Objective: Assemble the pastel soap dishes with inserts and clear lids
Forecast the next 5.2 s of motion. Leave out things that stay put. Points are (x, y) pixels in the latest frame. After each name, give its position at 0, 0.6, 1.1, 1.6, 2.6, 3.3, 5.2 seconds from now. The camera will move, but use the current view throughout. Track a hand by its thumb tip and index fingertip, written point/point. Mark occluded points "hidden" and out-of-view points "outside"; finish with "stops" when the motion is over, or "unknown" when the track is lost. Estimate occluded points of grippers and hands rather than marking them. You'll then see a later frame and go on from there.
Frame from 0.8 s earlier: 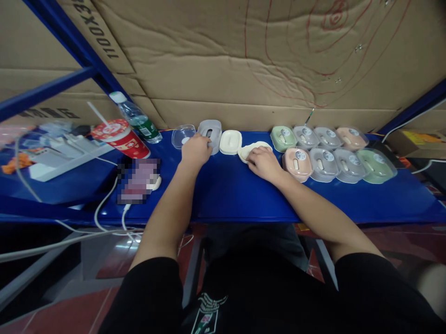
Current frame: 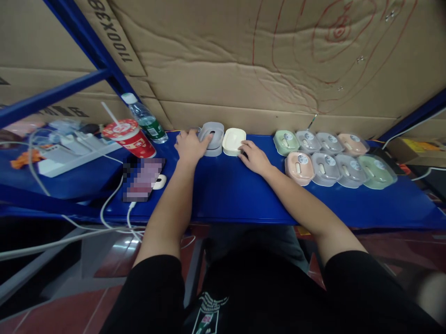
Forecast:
pink soap dish base: (299, 171) (299, 171) (269, 160) (248, 173) (249, 172) (250, 172) (207, 106)
clear soap dish lid: (300, 164) (300, 164) (269, 154) (249, 165) (188, 136) stops
cream soap dish insert: hidden hidden hidden hidden (249, 168) (251, 169) (250, 133)
left hand: (211, 136)/(198, 132) (211, 134)/(196, 128) (239, 147)/(232, 137) (245, 154)/(244, 145) (181, 137)/(178, 134) (221, 134)/(219, 130) (196, 114)/(211, 115)
right hand: (240, 156)/(237, 151) (247, 157)/(246, 139) (249, 174)/(244, 154) (248, 176)/(244, 155) (254, 160)/(254, 146) (260, 163)/(259, 163) (264, 142)/(266, 145)

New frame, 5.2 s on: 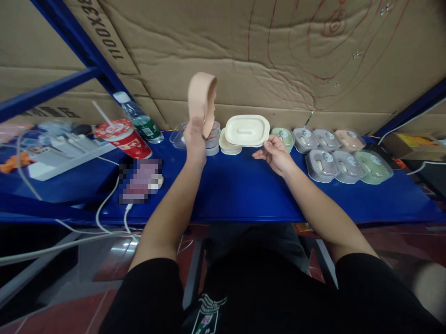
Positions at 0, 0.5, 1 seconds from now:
pink soap dish base: (202, 103) (186, 103) hidden
cream soap dish insert: (247, 131) (240, 127) (230, 135)
left hand: (191, 111)/(207, 112) (157, 106)/(195, 109) unknown
right hand: (261, 140)/(264, 142) (249, 143)/(244, 143) (239, 151)/(233, 143)

